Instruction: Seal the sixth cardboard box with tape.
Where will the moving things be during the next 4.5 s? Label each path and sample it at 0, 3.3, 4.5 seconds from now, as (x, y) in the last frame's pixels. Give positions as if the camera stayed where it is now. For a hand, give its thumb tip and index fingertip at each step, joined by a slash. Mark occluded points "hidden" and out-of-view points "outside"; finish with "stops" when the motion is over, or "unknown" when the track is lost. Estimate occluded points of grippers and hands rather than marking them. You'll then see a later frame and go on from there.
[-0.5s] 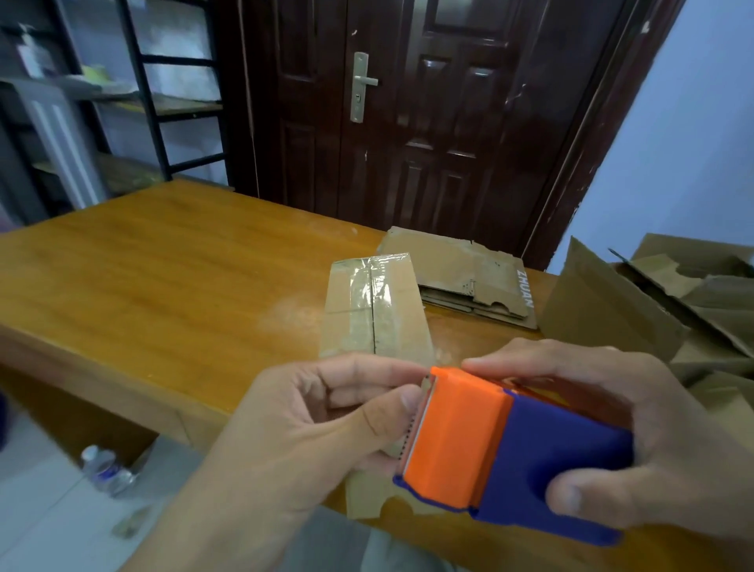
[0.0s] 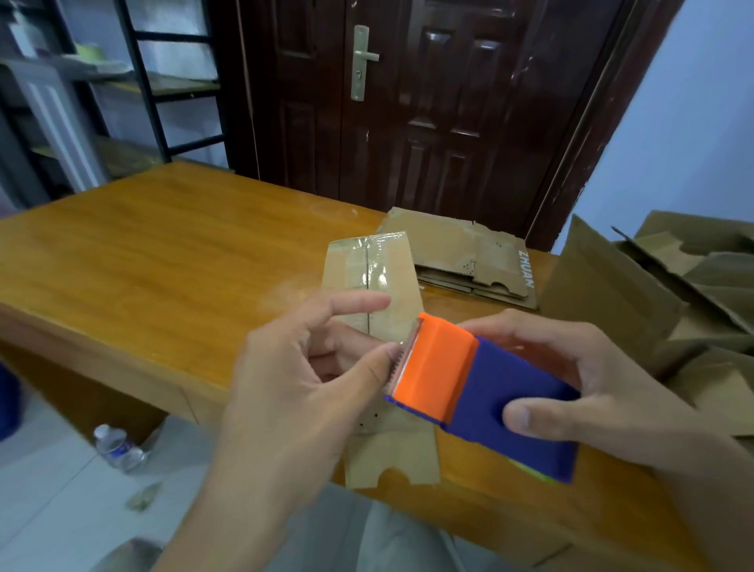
orange and blue tape dispenser: (485, 395) hidden (576, 399)
small brown cardboard box (sixth): (372, 324) (372, 324) (455, 320)

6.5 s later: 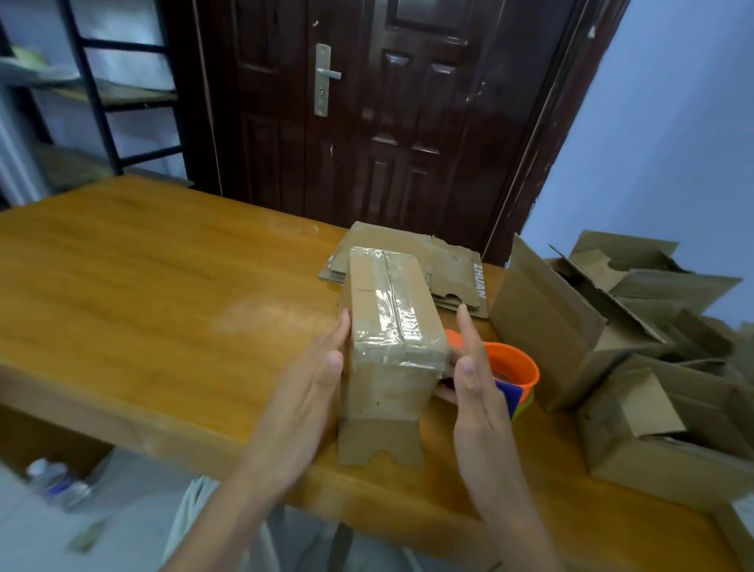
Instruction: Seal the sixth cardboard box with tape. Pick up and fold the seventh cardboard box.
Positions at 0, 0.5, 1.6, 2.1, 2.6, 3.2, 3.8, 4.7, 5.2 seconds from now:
small brown cardboard box (sixth): (391, 342) (377, 351) (381, 349) (381, 348) (383, 347) (430, 329) (583, 462) (642, 443) (684, 453)
left hand: (339, 349)/(350, 304) (355, 393)/(356, 324) (362, 357)/(358, 315) (368, 386)/(359, 322) (368, 376)/(359, 313) (372, 339)/(394, 287) (652, 383)/(622, 381) (708, 343)/(676, 339) (401, 298)/(393, 292)
right hand: (429, 388)/(421, 331) (444, 369)/(426, 328) (447, 358)/(429, 330) (445, 369)/(427, 334) (441, 364)/(428, 332) (573, 417)/(528, 398) outside (648, 491)/(654, 534) (428, 339)/(428, 307)

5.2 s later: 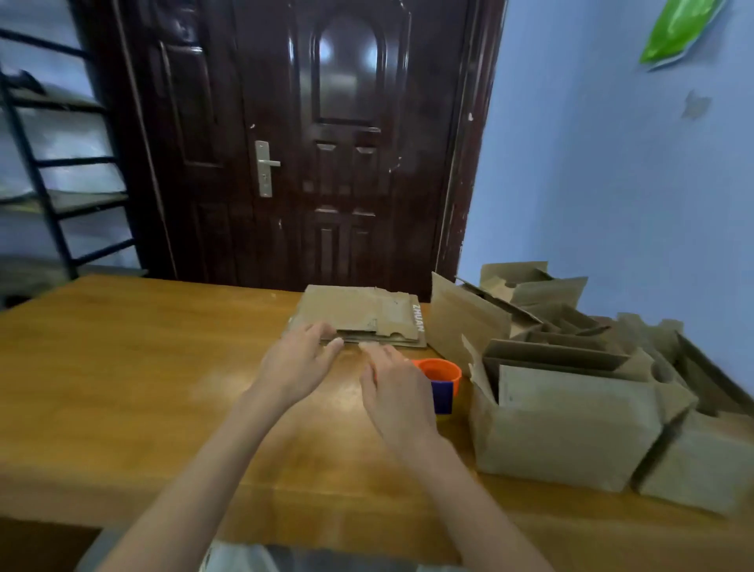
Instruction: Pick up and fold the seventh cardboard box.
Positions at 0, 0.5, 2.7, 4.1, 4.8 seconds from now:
small brown cardboard box (seventh): (359, 311) (347, 305) (310, 360) (315, 385) (317, 379)
left hand: (340, 337)/(335, 334) (300, 338)/(288, 312) (298, 271)/(300, 282) (319, 322)/(318, 310) (321, 384)/(318, 366)
right hand: (363, 363)/(360, 340) (349, 326)/(357, 309) (338, 291)/(341, 298) (327, 342)/(315, 324) (330, 375)/(314, 359)

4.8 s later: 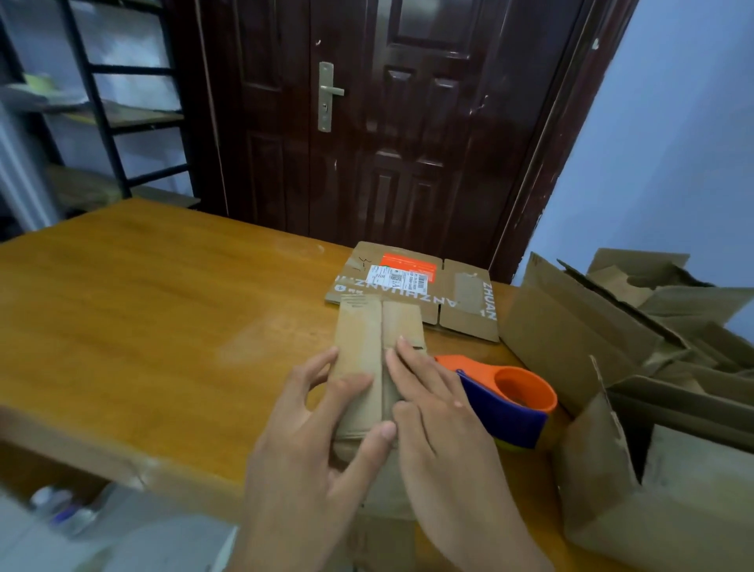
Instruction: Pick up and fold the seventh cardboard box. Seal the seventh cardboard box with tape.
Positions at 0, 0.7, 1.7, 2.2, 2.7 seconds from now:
orange and blue tape dispenser: (501, 402) (501, 402) (501, 402) (486, 383) hidden
small brown cardboard box (seventh): (379, 401) (357, 424) (273, 403) (299, 380) hidden
left hand: (388, 419)/(382, 381) (380, 490)/(345, 427) (396, 400)/(394, 382) (394, 415)/(401, 373) unknown
right hand: (399, 401)/(373, 356) (409, 401)/(371, 354) (354, 457)/(350, 418) (447, 387)/(470, 336) unknown

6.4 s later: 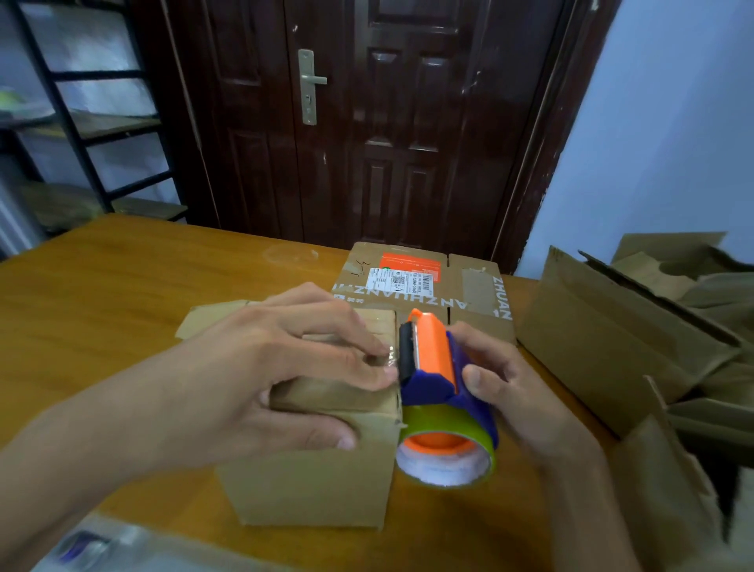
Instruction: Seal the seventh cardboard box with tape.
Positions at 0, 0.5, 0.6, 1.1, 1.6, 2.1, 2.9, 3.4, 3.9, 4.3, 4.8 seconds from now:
orange and blue tape dispenser: hidden hidden hidden (442, 447) (545, 470) (396, 434) (426, 450) (549, 456) (664, 462) (615, 461) (644, 490)
small brown cardboard box (seventh): hidden hidden (318, 430) (321, 435) (373, 469) (381, 474) (378, 481) (391, 462) (400, 461) (398, 463) (387, 462)

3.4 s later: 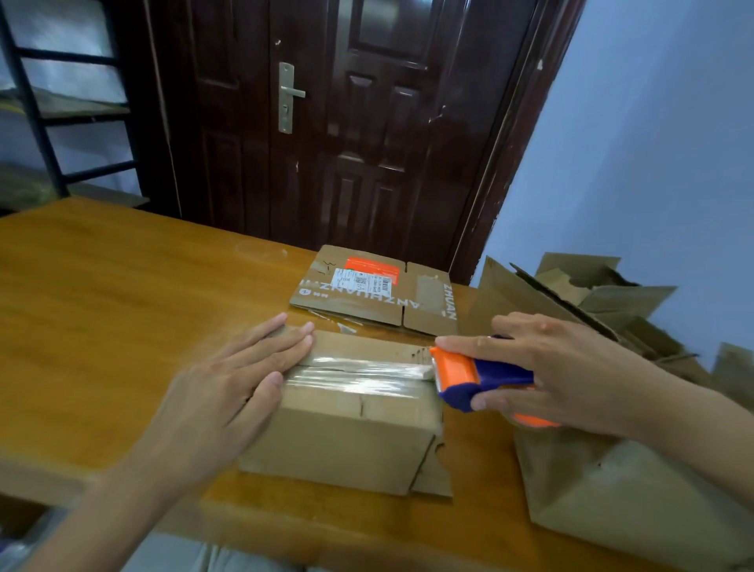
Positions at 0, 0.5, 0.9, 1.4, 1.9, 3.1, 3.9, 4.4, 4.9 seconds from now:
orange and blue tape dispenser: (458, 378) (530, 387) (500, 388) (518, 407) (524, 413) (484, 419) stops
small brown cardboard box (seventh): (348, 407) (354, 408) (352, 409) (344, 407) (345, 406) (343, 405) (335, 406) (335, 398) (333, 393)
left hand: (277, 367)/(314, 337) (279, 369)/(317, 342) (297, 371)/(331, 347) (454, 450)/(443, 346) (459, 449)/(450, 348) (452, 441)/(442, 337) (317, 402)/(288, 361) (313, 399)/(321, 369) (322, 414)/(324, 373)

